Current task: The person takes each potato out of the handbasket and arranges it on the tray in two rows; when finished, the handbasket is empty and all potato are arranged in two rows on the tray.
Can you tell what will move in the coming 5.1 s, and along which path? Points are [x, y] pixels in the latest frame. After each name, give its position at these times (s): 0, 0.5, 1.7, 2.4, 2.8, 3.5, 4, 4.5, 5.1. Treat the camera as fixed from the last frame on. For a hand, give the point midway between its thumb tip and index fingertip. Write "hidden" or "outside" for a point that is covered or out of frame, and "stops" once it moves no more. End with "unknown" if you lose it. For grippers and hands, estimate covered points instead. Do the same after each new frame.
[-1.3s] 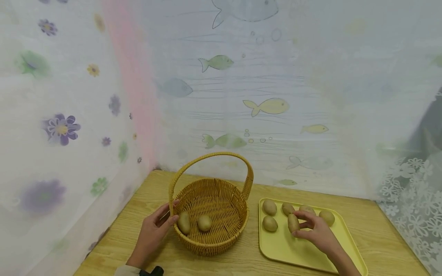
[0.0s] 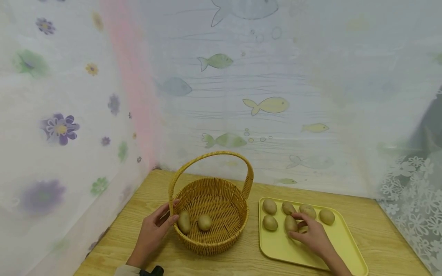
right hand: [287, 224] [287, 224] [275, 209] [236, 199] [227, 196] [214, 197] [207, 201] [199, 203] [196, 210]

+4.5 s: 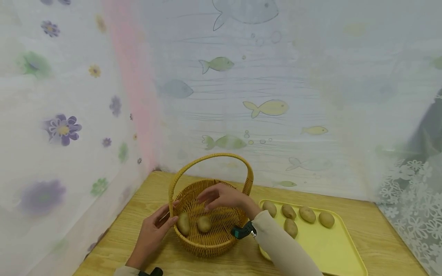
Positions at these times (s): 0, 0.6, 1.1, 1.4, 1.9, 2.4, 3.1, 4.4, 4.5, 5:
round potato: [204, 225] [204, 225] [204, 225] [204, 225] [203, 223] [202, 217] [201, 213] [204, 207] [206, 206] [211, 202]
right hand: [199, 205] [196, 211] [197, 217] [197, 223] [199, 224] [197, 217] [198, 213] [202, 207] [203, 206] [208, 202]

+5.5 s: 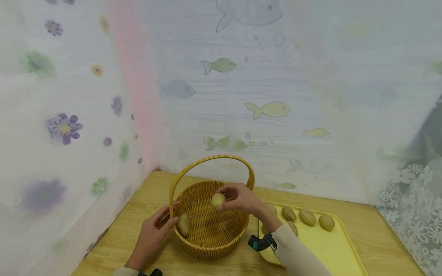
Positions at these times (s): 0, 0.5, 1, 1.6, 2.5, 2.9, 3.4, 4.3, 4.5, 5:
round potato: [218, 201] [222, 199] [227, 198] [232, 197] [237, 197] [240, 199] [249, 198] [261, 201] [262, 202] [267, 201]
right hand: [215, 201] [219, 199] [224, 198] [229, 197] [234, 197] [238, 198] [247, 197] [258, 200] [260, 201] [265, 200]

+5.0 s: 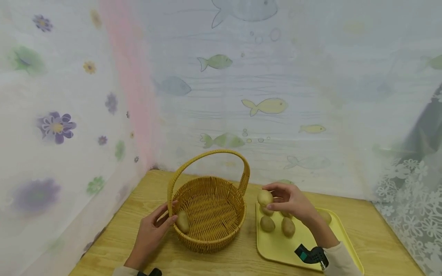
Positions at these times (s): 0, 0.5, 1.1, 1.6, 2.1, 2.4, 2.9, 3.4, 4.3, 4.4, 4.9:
round potato: [264, 199] [268, 199] [272, 200] [279, 201] [283, 202] [285, 203] [291, 206] [296, 210] [302, 213] [302, 214] [308, 217]
right hand: [263, 197] [266, 198] [270, 199] [276, 200] [280, 201] [283, 201] [288, 203] [293, 207] [301, 211] [301, 211] [307, 214]

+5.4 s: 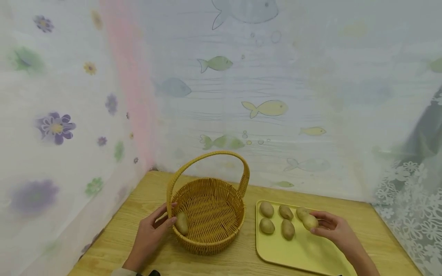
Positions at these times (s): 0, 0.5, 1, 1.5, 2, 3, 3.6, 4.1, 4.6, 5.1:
round potato: [310, 223] [310, 228] [308, 230] stops
right hand: [308, 219] [307, 225] [305, 227] [304, 228] [304, 228] [294, 207] [255, 193] [232, 189] [218, 189] [205, 193]

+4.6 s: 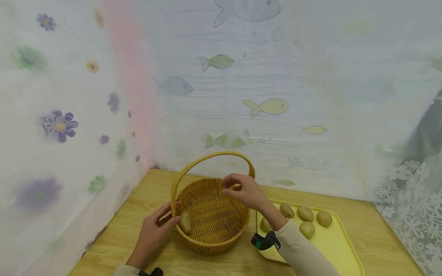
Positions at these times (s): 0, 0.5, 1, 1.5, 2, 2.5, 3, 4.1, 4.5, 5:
long oval potato: [185, 223] [185, 223] [185, 223] [185, 223] [188, 225] [192, 228] [195, 226] [207, 203] [210, 201] [218, 199]
right hand: [219, 187] [206, 191] [193, 195] [181, 208] [182, 215] [189, 225] [191, 226] [203, 204] [207, 201] [213, 198]

